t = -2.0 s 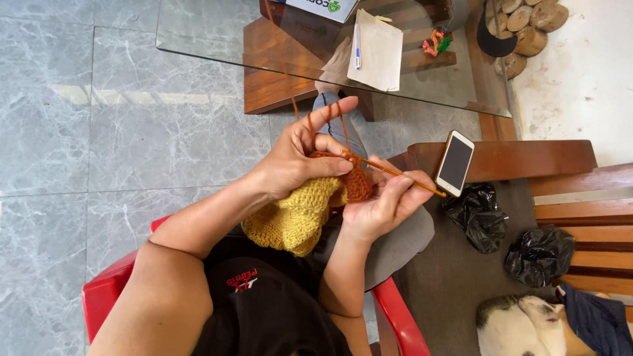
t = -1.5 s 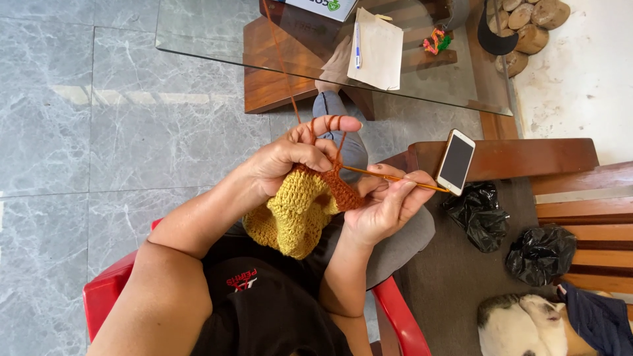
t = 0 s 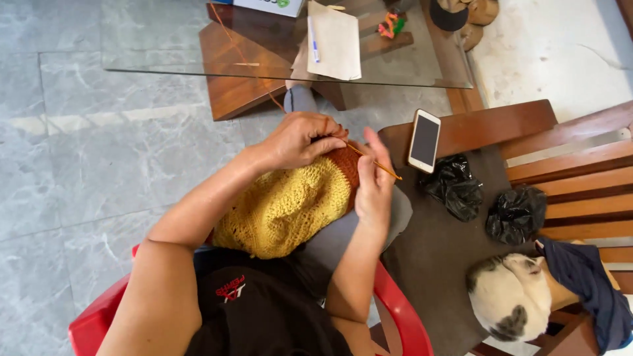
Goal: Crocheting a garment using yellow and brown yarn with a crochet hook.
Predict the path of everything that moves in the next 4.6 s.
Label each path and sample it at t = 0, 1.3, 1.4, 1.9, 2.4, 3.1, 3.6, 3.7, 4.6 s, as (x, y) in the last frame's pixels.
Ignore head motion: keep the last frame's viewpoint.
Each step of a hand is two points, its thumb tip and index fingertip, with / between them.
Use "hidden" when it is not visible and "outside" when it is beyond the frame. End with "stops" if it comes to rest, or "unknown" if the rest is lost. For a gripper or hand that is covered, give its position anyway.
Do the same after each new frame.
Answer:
orange metal crochet hook: (374, 161) (358, 155) (360, 158) (361, 167) (351, 174) (364, 162) (351, 169) (345, 170) (351, 168)
yellow and brown crocheted garment: (287, 203) (277, 204) (277, 204) (280, 205) (273, 205) (283, 203) (277, 210) (278, 212) (283, 213)
brown yarn strand: (277, 102) (301, 111) (300, 110) (300, 110) (289, 108) (298, 122) (299, 95) (303, 100) (324, 118)
left hand: (346, 144)/(340, 142) (306, 152)/(321, 113) (305, 151)/(318, 113) (302, 145)/(317, 110) (306, 141)/(308, 111) (300, 124)/(299, 116) (335, 157)/(307, 78) (335, 156)/(312, 83) (344, 170)/(338, 109)
right hand: (364, 154)/(364, 130) (383, 156)/(366, 154) (382, 156)/(367, 155) (370, 166)/(356, 162) (351, 173)/(343, 166) (383, 164)/(365, 163) (353, 170)/(350, 162) (335, 163)/(341, 157) (344, 167)/(350, 159)

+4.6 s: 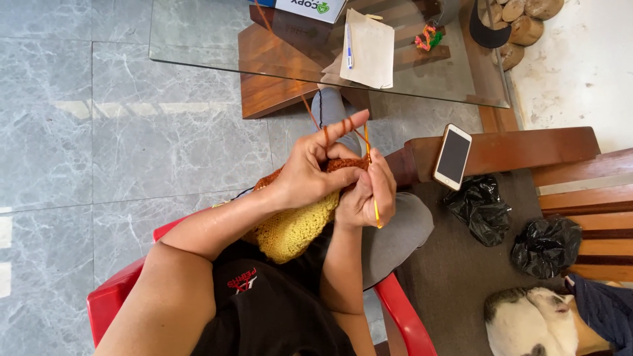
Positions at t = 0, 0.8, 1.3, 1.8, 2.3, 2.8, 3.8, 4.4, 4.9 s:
orange metal crochet hook: (372, 175) (394, 182) (389, 167) (387, 170) (366, 168) (388, 172) (356, 175) (376, 178) (376, 188)
yellow and brown crocheted garment: (299, 214) (289, 206) (297, 209) (297, 210) (293, 208) (296, 208) (288, 207) (294, 209) (288, 206)
brown yarn strand: (349, 122) (326, 126) (318, 136) (313, 92) (311, 91) (318, 97) (314, 98) (325, 108) (316, 99)
left hand: (364, 176)/(365, 114) (323, 160)/(341, 137) (330, 161)/(334, 152) (315, 169)/(326, 66) (339, 164)/(320, 69) (335, 166)/(337, 83) (332, 162)/(332, 93) (353, 165)/(348, 96) (332, 155)/(339, 93)
right hand: (365, 173)/(372, 165) (415, 193)/(401, 185) (408, 165)/(392, 167) (407, 170)/(391, 168) (356, 166)/(362, 164) (416, 178)/(397, 172) (360, 184)/(354, 173) (378, 181)/(373, 175) (384, 198)/(377, 185)

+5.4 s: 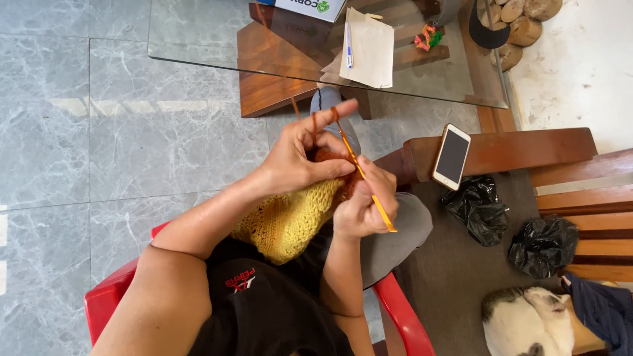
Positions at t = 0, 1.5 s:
orange metal crochet hook: (367, 183) (389, 172)
brown yarn strand: (334, 114) (304, 129)
left hand: (352, 172)/(354, 104) (318, 143)/(290, 160)
right hand: (364, 184)/(366, 174) (399, 171)/(388, 173)

